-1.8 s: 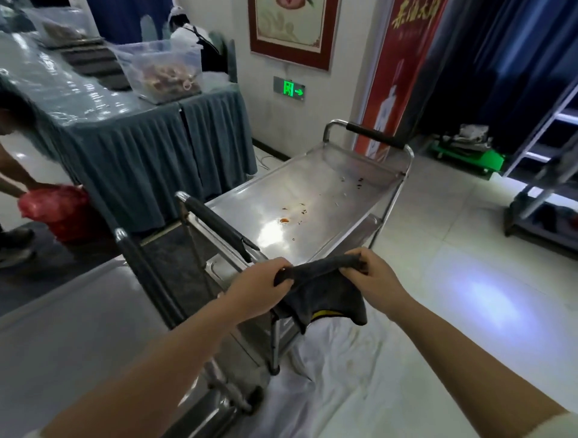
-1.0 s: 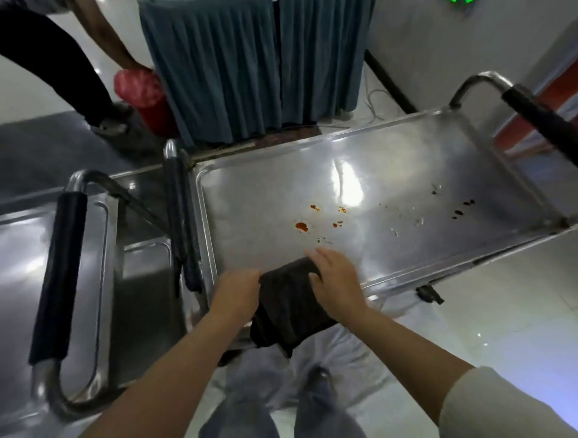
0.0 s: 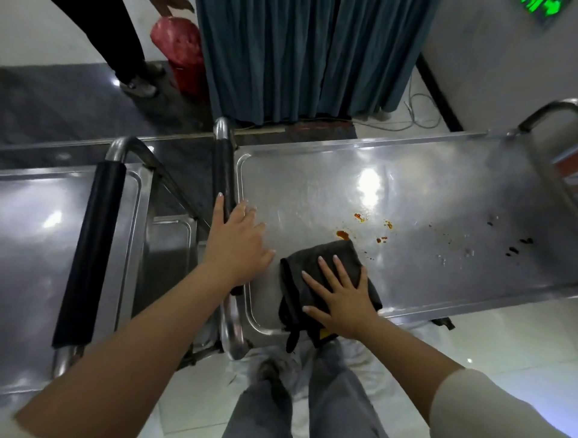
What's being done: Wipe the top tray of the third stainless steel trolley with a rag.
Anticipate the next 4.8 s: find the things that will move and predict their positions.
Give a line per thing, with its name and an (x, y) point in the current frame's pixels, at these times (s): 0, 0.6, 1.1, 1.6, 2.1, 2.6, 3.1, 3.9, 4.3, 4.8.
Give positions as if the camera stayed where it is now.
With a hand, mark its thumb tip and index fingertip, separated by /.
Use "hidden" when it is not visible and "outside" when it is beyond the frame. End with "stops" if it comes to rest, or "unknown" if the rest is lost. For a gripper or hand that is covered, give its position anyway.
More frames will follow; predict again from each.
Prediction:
dark gray rag with yellow patch: (327, 288) (309, 262) (285, 170) (328, 250) (359, 243) (384, 231) (367, 157) (445, 265) (450, 198) (485, 224)
left hand: (277, 245)/(266, 220) (269, 229)/(250, 205) (269, 228)/(251, 211) (273, 225)/(258, 203) (320, 267)/(298, 219) (351, 230)/(317, 209) (338, 224)/(315, 204) (383, 239)/(345, 200) (407, 237)/(357, 191) (455, 227)/(403, 176)
right hand: (305, 305)/(305, 269) (299, 288)/(285, 258) (262, 181)/(266, 159) (307, 265)/(312, 232) (337, 251)/(339, 219) (370, 241)/(364, 215) (350, 164)/(351, 143) (424, 270)/(431, 240) (431, 202)/(433, 179) (471, 233)/(464, 208)

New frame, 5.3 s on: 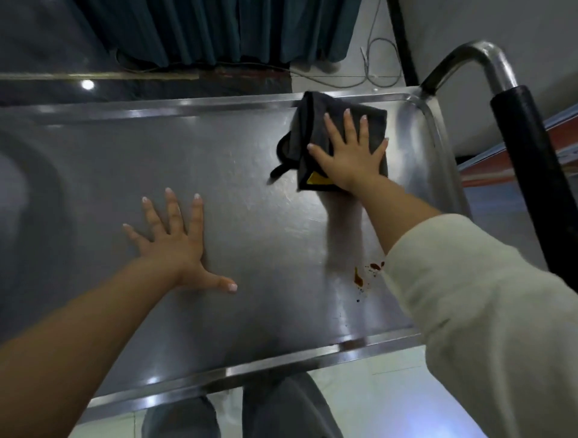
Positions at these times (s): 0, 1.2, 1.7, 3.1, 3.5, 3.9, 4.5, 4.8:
dark gray rag with yellow patch: (340, 143) (392, 281) (411, 295) (450, 333) (341, 363) (453, 333) (284, 369) (292, 373)
left hand: (240, 287)/(194, 196) (241, 306)/(201, 205) (324, 322)/(299, 218) (324, 321)/(307, 219) (296, 324)/(278, 247) (209, 370)/(182, 299) (205, 357)/(182, 298) (84, 403)/(92, 337)
right hand: (309, 147)/(326, 117) (363, 269)/(400, 251) (391, 307)/(397, 264) (418, 339)/(443, 301) (309, 393)/(335, 333) (425, 345)/(445, 300) (248, 418)/(268, 347) (263, 406)/(282, 345)

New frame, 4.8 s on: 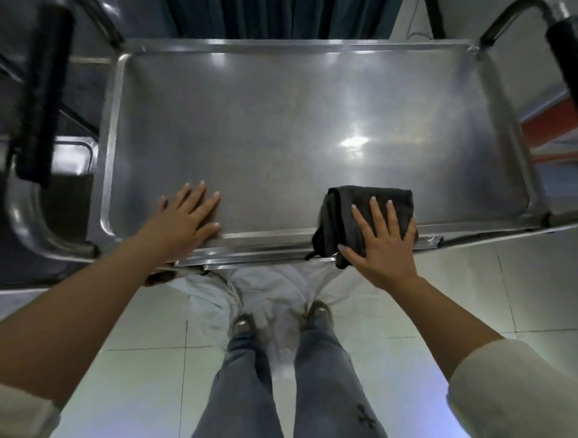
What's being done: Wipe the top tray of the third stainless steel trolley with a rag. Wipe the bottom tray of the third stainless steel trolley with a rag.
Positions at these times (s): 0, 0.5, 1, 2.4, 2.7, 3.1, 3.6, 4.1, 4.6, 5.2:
dark gray rag with yellow patch: (366, 222) (227, 235) (260, 236) (345, 249) (335, 249) (402, 243) (342, 240) (360, 240) (340, 244) (293, 242)
left hand: (216, 225)/(214, 192) (157, 242)/(153, 208) (154, 262)/(144, 225) (296, 244)/(286, 224) (294, 239)/(280, 217) (296, 243)/(280, 218) (295, 245)/(279, 220) (295, 246)/(281, 220) (249, 244)/(221, 230) (213, 246)/(193, 236)
right hand: (342, 244)/(356, 206) (189, 269)/(218, 217) (266, 257)/(246, 225) (344, 257)/(341, 239) (319, 258)/(323, 240) (394, 242)/(397, 233) (334, 246)/(332, 227) (346, 245)/(351, 224) (323, 252)/(332, 225) (279, 250)/(281, 227)

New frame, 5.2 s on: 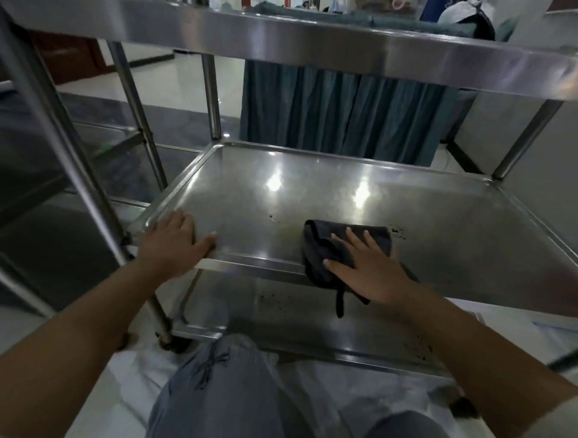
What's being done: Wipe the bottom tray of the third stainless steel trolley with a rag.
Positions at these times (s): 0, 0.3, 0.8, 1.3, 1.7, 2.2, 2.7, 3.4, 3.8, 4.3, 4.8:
dark gray rag with yellow patch: (349, 256) (286, 240) (248, 233) (241, 218) (379, 240) (456, 253) (374, 239) (502, 274) (560, 279) (495, 294) hidden
left hand: (215, 234)/(190, 221) (201, 233)/(177, 213) (183, 236)/(160, 216) (180, 227)/(172, 211) (210, 232)/(197, 224) (330, 239)/(317, 216) (340, 241)/(335, 225) (407, 253)/(387, 240) (406, 254)/(388, 234) (403, 272)/(386, 250) outside
right hand: (324, 260)/(330, 232) (264, 244)/(267, 219) (233, 237)/(228, 215) (225, 221)/(223, 202) (359, 236)/(365, 217) (440, 250)/(442, 230) (358, 239)/(351, 219) (487, 276)/(486, 250) (523, 270)/(543, 254) (506, 308)/(489, 280) unknown

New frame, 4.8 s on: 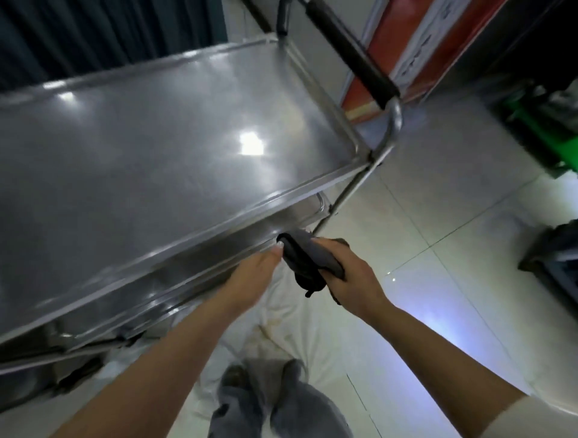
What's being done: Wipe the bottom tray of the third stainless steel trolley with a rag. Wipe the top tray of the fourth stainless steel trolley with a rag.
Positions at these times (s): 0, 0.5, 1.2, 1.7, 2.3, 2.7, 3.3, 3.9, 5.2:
dark gray rag with yellow patch: (311, 260) (548, 127) outside outside outside outside outside outside (113, 97)
left hand: (280, 243)/(292, 256) (532, 96)/(536, 86) outside outside outside outside outside outside (125, 90)/(127, 105)
right hand: (322, 269)/(309, 241) outside outside outside outside outside outside outside (90, 103)/(96, 113)

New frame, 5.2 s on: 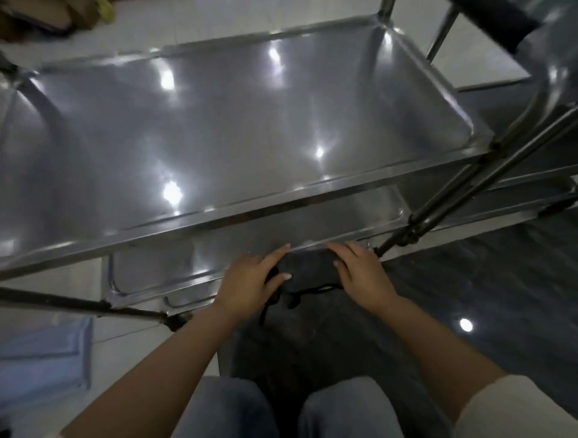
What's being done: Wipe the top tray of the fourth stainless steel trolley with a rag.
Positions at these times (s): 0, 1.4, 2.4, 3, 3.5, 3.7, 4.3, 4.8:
dark gray rag with yellow patch: (307, 271) (294, 218) (307, 224) (263, 236) (201, 227) (243, 199) (179, 241) (116, 241)
left hand: (287, 273)/(285, 243) (246, 241)/(239, 226) (246, 244)/(239, 233) (204, 259)/(197, 246) (171, 256)/(163, 246) (170, 257)/(166, 251) (134, 268)/(131, 269) (129, 266)/(99, 253)
right hand: (337, 262)/(327, 243) (279, 226)/(277, 207) (298, 229)/(295, 211) (269, 247)/(262, 222) (205, 237)/(196, 222) (243, 211)/(242, 194) (188, 249)/(177, 234) (125, 257)/(110, 241)

